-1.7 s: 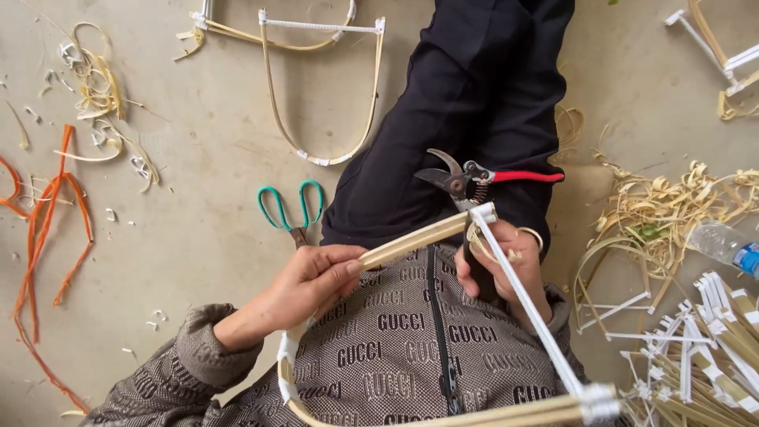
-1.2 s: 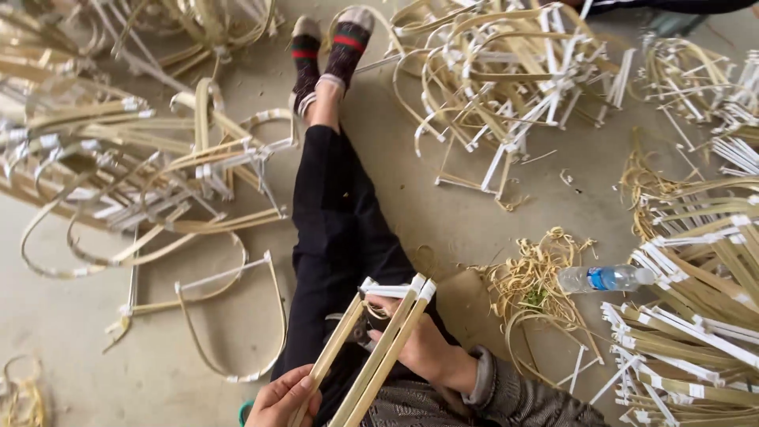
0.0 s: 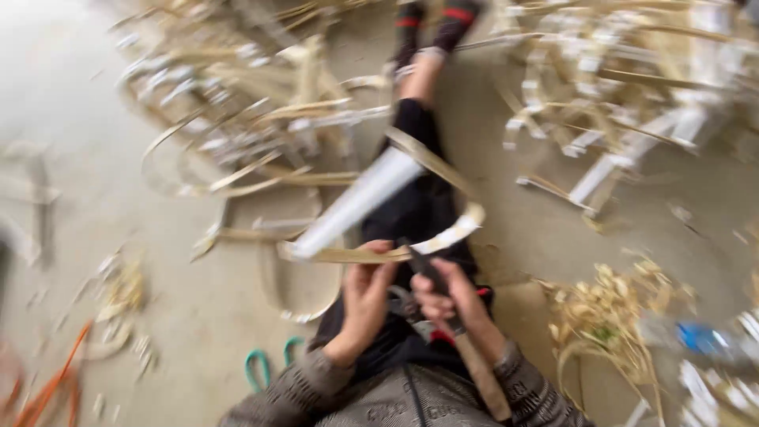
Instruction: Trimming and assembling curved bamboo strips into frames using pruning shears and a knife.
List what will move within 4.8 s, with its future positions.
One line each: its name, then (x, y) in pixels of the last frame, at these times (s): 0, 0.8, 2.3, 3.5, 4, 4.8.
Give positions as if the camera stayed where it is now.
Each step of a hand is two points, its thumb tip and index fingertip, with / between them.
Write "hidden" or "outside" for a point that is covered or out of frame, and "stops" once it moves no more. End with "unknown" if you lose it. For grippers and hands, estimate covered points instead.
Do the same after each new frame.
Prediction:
wooden-handled knife: (460, 332) hidden (451, 372) (444, 372) (449, 373) (451, 372)
U-shaped bamboo frame with white crossbar: (385, 204) (429, 230) (467, 286) (483, 312) (485, 317) (491, 317)
left hand: (389, 263)/(385, 248) (367, 285)/(383, 267) (355, 288)/(378, 285) (362, 297)/(385, 293) (365, 301)/(386, 298) (365, 304)/(385, 301)
right hand: (439, 262)/(418, 271) (465, 269)/(453, 273) (398, 312)/(386, 291) (416, 311)/(405, 289) (425, 313)/(413, 286) (411, 320)/(401, 297)

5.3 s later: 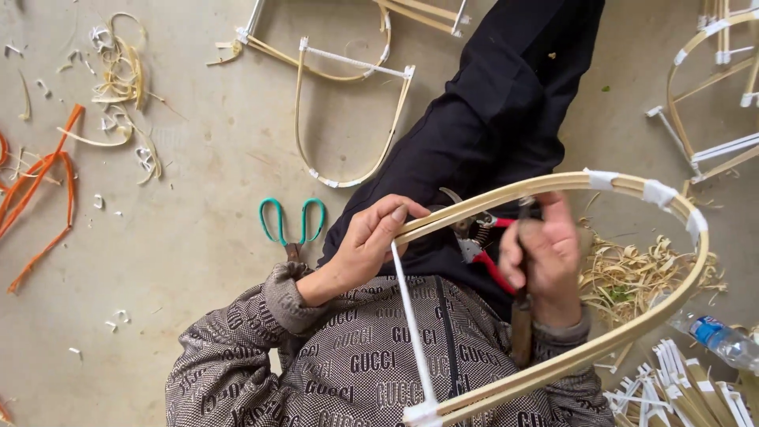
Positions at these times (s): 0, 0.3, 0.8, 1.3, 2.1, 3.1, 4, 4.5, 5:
red-handled pruning shears: (477, 235) (477, 235) (477, 235) (477, 235) (477, 235) (477, 235) (477, 235) (527, 217) (546, 230)
wooden-handled knife: (522, 291) (519, 288) (521, 294) (530, 287) (560, 289) (606, 282) (625, 208) stops
U-shaped bamboo frame with white crossbar: (546, 285) (547, 297) (550, 305) (547, 299) (498, 220) (667, 79) hidden hidden hidden
U-shaped bamboo frame with white crossbar: (350, 113) (350, 113) (350, 113) (350, 113) (350, 113) (350, 113) (291, 141) (371, 284) (371, 297)
left hand: (401, 211)/(426, 216) (398, 215)/(423, 219) (395, 218)/(421, 220) (396, 217)/(422, 222) (386, 205)/(407, 213) (374, 122)/(384, 64) (323, 98)/(338, 76) (435, 192)/(454, 185) (450, 218)/(467, 210)
right hand: (528, 219)/(528, 181) (528, 221)/(513, 197) (522, 236)/(523, 192) (532, 228)/(522, 194) (559, 201)/(603, 149) (594, 163)/(601, 187) (545, 209)/(562, 173) (512, 252)/(531, 201) (512, 244)/(530, 196)

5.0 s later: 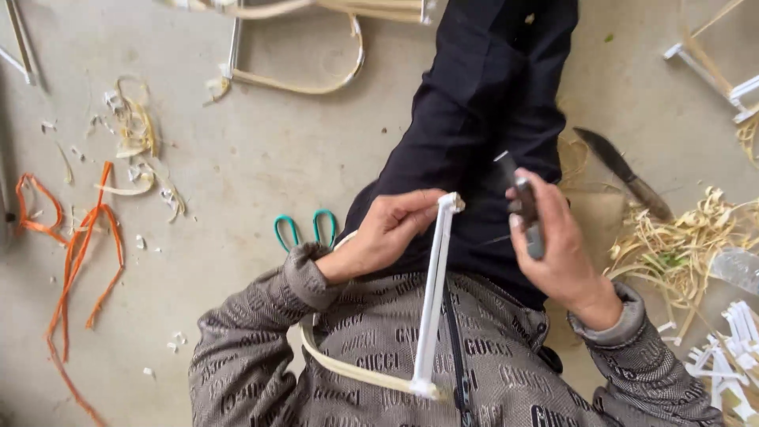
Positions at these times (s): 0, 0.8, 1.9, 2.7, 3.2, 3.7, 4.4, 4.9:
red-handled pruning shears: (525, 208) (494, 211) (687, 200) (508, 202) stops
U-shaped bamboo frame with white crossbar: (379, 302) (383, 307) (387, 296) (399, 212) (428, 233) (438, 235) (552, 133) hidden
left hand: (437, 213)/(455, 202) (440, 220)/(462, 211) (442, 198)/(464, 179) (411, 141)/(417, 105) (434, 148)/(445, 113) (440, 140)/(450, 99) (429, 213)/(415, 122) (298, 86)/(279, 87)
right hand: (509, 228)/(514, 176) (494, 215)/(502, 198) (571, 193)/(610, 161) (432, 172)/(466, 135) (448, 134)/(455, 134) (476, 104)/(484, 110) (600, 131)/(549, 108) (704, 76)/(682, 80)

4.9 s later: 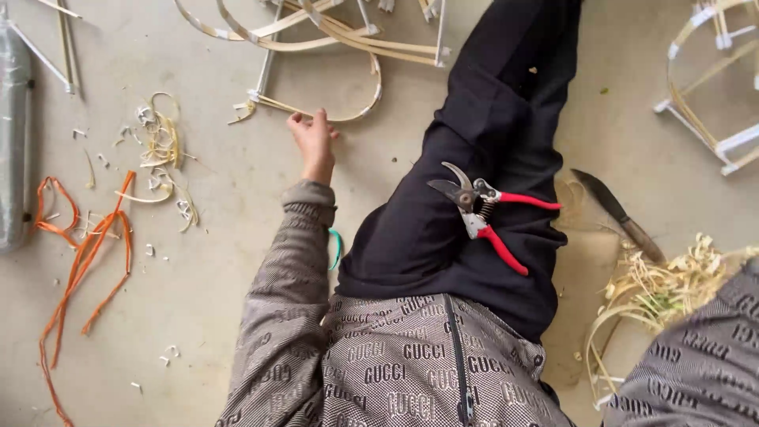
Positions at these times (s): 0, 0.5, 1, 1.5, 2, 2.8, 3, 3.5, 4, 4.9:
red-handled pruning shears: (479, 204) (465, 204) (533, 192) (549, 221) (524, 227) (506, 255) (506, 253) (502, 244) (518, 265) (561, 204)
U-shaped bamboo frame with white crossbar: (320, 77) (322, 175) (368, 261) (396, 311) (397, 320) (388, 325) (393, 324) (385, 315) (374, 311) (392, 205)
U-shaped bamboo frame with white crossbar: (374, 18) (357, 78) (433, 90) (356, 137) stops
U-shaped bamboo frame with white crossbar: (291, 12) (287, 75) (306, 86) (318, 85) stops
U-shaped bamboo frame with white crossbar: (243, 9) (271, 61) (285, 63) (302, 56) stops
left hand: (323, 108)/(304, 108) (295, 199)/(300, 182) (378, 240)/(404, 226) (456, 235)/(478, 222) (457, 235)/(475, 224) (455, 251)/(477, 237) (456, 253)/(476, 242) (452, 244)/(473, 234) (456, 255)/(478, 249) (342, 148)/(344, 110)
right hand: (694, 122)/(675, 125) (474, 245)/(493, 182) (513, 220)/(515, 191) (518, 237)/(533, 201) (536, 233)/(559, 207) (506, 285)/(503, 222) (494, 262)/(500, 217) (492, 248)/(496, 229) (499, 281)/(500, 237) (516, 217)/(519, 199)

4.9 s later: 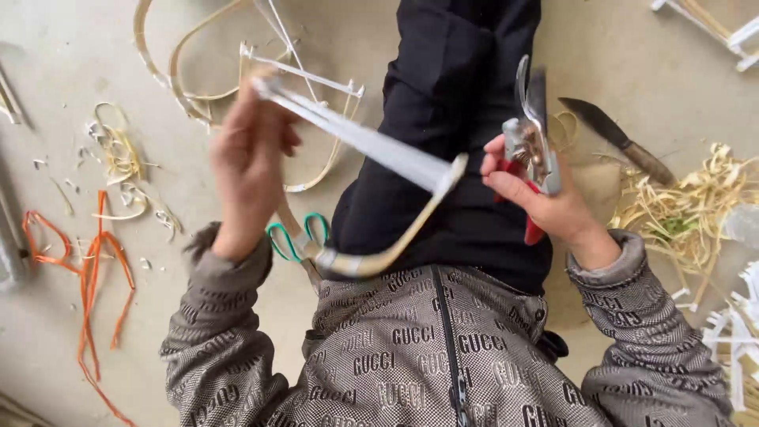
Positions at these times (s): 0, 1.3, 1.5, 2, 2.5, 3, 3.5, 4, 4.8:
red-handled pruning shears: (530, 152) (505, 189) (657, 166) (507, 209) (539, 221) (503, 213) (484, 219) (490, 153) (449, 171)
U-shaped bamboo frame with white crossbar: (356, 178) (385, 289) (386, 293) (373, 279) (377, 294) (377, 294) (371, 299) (348, 269) (485, 136)
left hand: (284, 125)/(274, 82) (446, 192)/(459, 183) (443, 188)/(458, 180) (444, 201)/(464, 173) (444, 203)/(464, 188) (443, 208)/(462, 192) (446, 221)/(468, 202) (401, 187)/(421, 167) (418, 236)/(441, 207)
right hand: (495, 169)/(496, 148) (519, 186)/(534, 150) (574, 167)/(603, 135) (502, 223)/(511, 177) (507, 226)/(509, 198) (500, 230)/(509, 178) (481, 228)/(488, 178) (471, 161)/(488, 154) (494, 148)/(485, 129)

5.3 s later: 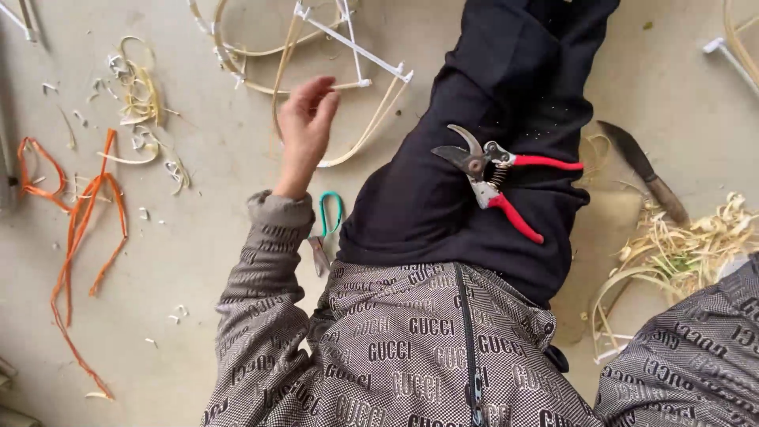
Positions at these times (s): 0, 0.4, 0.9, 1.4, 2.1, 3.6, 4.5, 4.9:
red-handled pruning shears: (489, 172) (481, 175) (565, 137) (584, 92) (489, 225) (522, 221) (567, 137) (589, 189)
U-shaped bamboo frame with white crossbar: (338, 85) (328, 93) (287, 66) (510, 142) (399, 220) (431, 293) (511, 280) (458, 295)
left hand: (341, 98)/(335, 79) (361, 108)/(364, 91) (327, 108)/(329, 85) (402, 230)/(426, 219) (365, 76)/(360, 36) (460, 216)/(485, 196) (435, 268)/(484, 237) (483, 196)/(503, 183)
right hand: (741, 104)/(710, 96) (487, 207)/(518, 143) (532, 173)/(546, 134) (512, 115)/(530, 87) (446, 257)/(459, 216) (506, 230)/(510, 188) (493, 178)/(492, 142) (525, 218)/(548, 169)

